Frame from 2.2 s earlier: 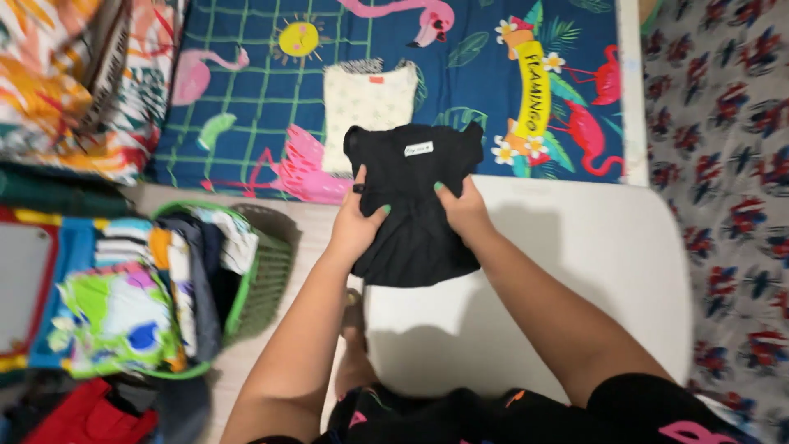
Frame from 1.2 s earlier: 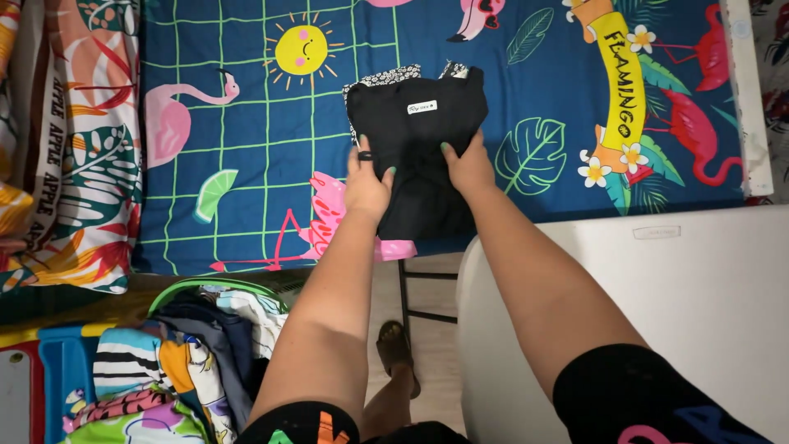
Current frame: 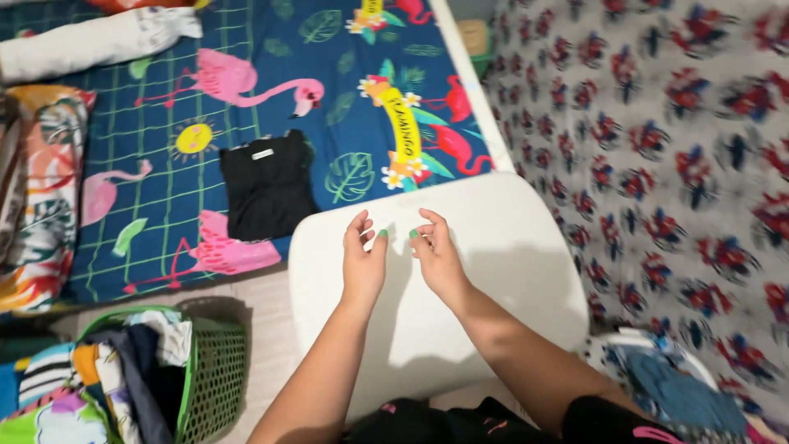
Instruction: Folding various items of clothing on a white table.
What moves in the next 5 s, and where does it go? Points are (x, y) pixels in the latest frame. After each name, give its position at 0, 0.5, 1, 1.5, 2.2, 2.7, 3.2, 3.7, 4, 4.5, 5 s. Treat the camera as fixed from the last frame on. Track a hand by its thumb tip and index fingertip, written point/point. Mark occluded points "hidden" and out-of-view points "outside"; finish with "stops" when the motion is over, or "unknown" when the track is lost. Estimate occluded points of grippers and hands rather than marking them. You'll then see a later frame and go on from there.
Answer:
dark floral sleeveless top: hidden outside outside (756, 440) outside outside outside (556, 210) (504, 181) (472, 159) (453, 243)
left hand: (384, 237)/(366, 215) (528, 245)/(515, 214) (680, 317)/(676, 280) (786, 390)/outside outside outside outside outside (369, 8)/(416, 2) (327, 96)/(345, 87) (363, 305)/(362, 304)
right hand: (415, 236)/(420, 212) (560, 253)/(573, 232) (719, 338)/(740, 325) outside outside outside outside (647, 272)/(630, 258) (632, 201)/(630, 189) (639, 123)/(646, 106) (564, 263)/(563, 252)

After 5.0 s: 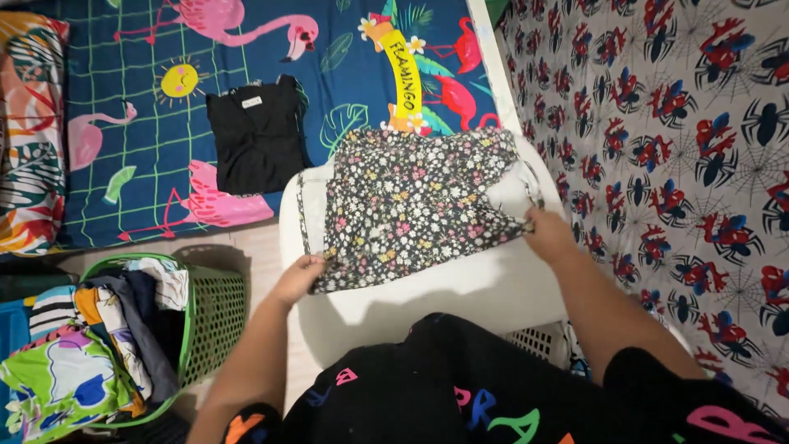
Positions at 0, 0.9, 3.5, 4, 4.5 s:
dark floral sleeveless top: (417, 207) (422, 199) (476, 122) (512, 170) (462, 174)
left hand: (324, 264)/(325, 264) (391, 249)/(394, 237) (256, 103)/(261, 66) (241, 100)/(255, 97) (246, 152)/(231, 139)
right hand: (528, 230)/(529, 219) (399, 244)/(372, 234) unknown

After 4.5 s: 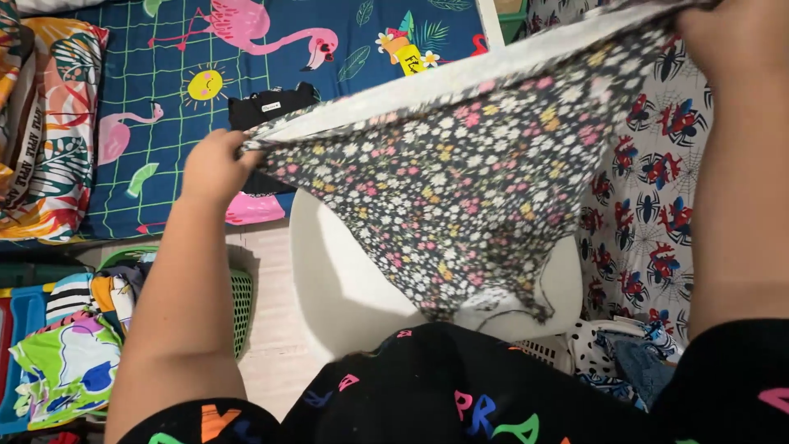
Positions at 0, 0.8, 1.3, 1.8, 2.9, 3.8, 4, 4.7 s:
dark floral sleeveless top: (469, 179) (413, 229) (427, 182) (454, 144) (447, 191) (446, 241) (446, 231) (445, 229)
left hand: (263, 158)/(249, 146) (355, 120)/(355, 100) (406, 189)/(397, 169) (303, 170)/(309, 171) (314, 256)/(317, 237) (347, 349)/(346, 333) (342, 334)/(337, 323) (379, 304)/(367, 278)
right hand: (710, 27)/(724, 11) (458, 150)/(446, 92) (448, 40)/(440, 30) unknown

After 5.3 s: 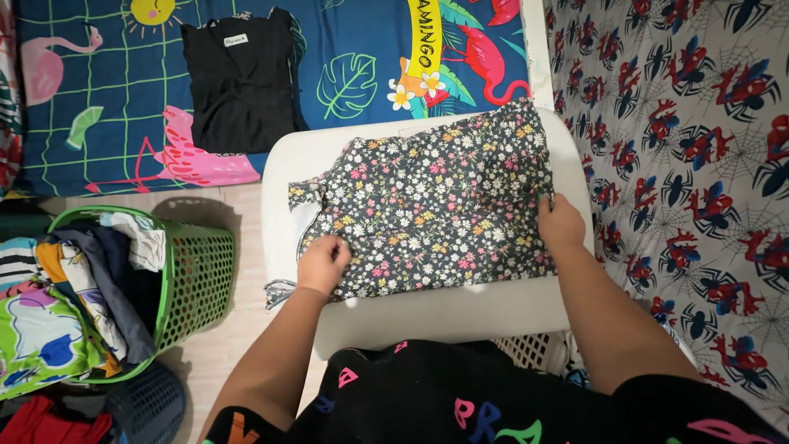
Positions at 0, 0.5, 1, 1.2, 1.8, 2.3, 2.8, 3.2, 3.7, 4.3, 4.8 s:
dark floral sleeveless top: (434, 207) (437, 219) (427, 228) (421, 236) (437, 250) (422, 251) (431, 246) (439, 246) (418, 251) (338, 263) (340, 263)
left hand: (349, 249)/(345, 248) (353, 168)/(353, 128) (339, 177)/(333, 165) (332, 188)/(332, 170) (334, 245)/(327, 224) (278, 231)/(271, 225) (277, 248)/(281, 237) (382, 251)/(386, 241) (343, 243)/(362, 226) (279, 266)/(283, 256) (341, 283)/(323, 259)
right hand: (543, 198)/(551, 208) (527, 143)/(522, 105) (516, 144)/(513, 134) (530, 166)/(529, 160) (549, 232)/(558, 227) (545, 225)/(561, 230) (564, 218)/(579, 222) (569, 216)/(583, 218) (495, 221)/(499, 199) (314, 284)/(311, 261) (396, 238)/(406, 224)

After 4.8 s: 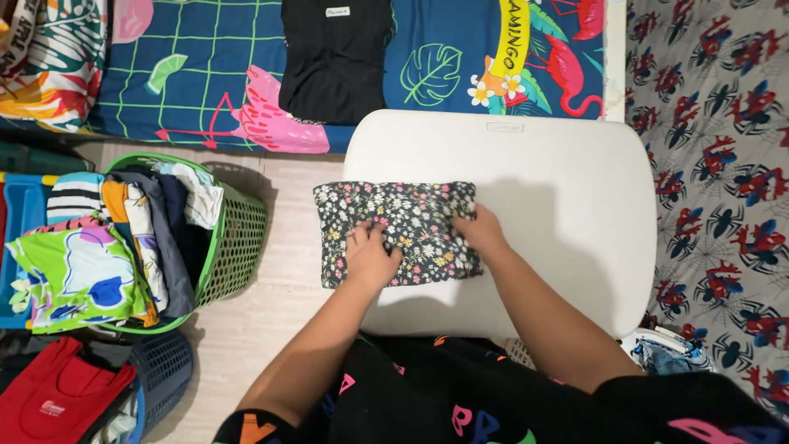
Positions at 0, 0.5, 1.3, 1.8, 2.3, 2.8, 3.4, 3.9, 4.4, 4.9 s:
dark floral sleeveless top: (397, 232) (384, 205) (384, 230) (383, 203) (355, 55) (363, 28) (361, 41) (342, 32) (306, 40) (306, 40)
left hand: (397, 251)/(381, 224) (354, 180)/(391, 181) (318, 190)/(368, 166) (323, 184)/(338, 177) (295, 30)/outside (321, 28)/outside (334, 72)/(325, 48) (328, 65)/(321, 44) (369, 113)/(354, 75) (441, 162)/(434, 122)
right hand: (458, 220)/(466, 209) (379, 247)/(366, 220) (425, 187)/(416, 175) (405, 160)/(398, 143) (379, 17)/outside (391, 27)/(411, 9) (373, 77)/(380, 56) (363, 69)/(368, 49) (388, 106)/(406, 69) (484, 174)/(513, 143)

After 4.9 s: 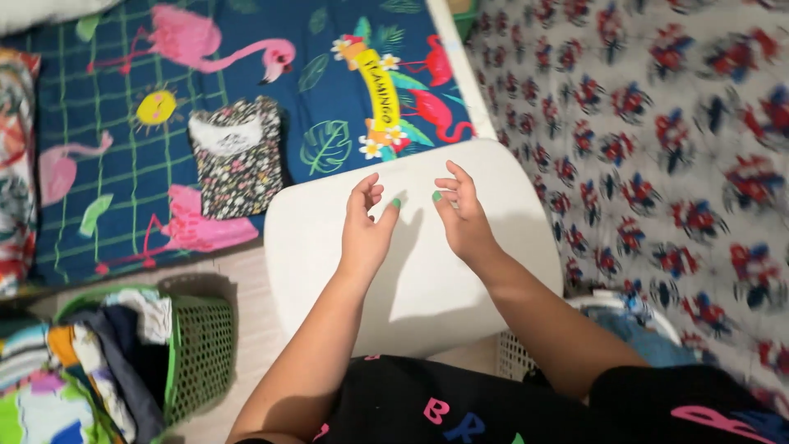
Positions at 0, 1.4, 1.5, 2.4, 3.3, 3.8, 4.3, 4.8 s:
blue geometric-patterned shirt: (641, 339) (661, 362) (661, 367) (747, 419) (574, 271) (491, 250) (444, 230) (402, 235)
left hand: (397, 207)/(377, 178) (744, 418)/(771, 396) (746, 441)/(781, 418) outside (482, 219)/(484, 199) (386, 221)/(376, 207) (320, 214)/(301, 199) (240, 224)/(221, 212)
right hand: (439, 201)/(448, 166) (757, 436)/outside outside outside outside (654, 175)/(648, 163) (611, 171)/(606, 154) (561, 201)/(556, 187)

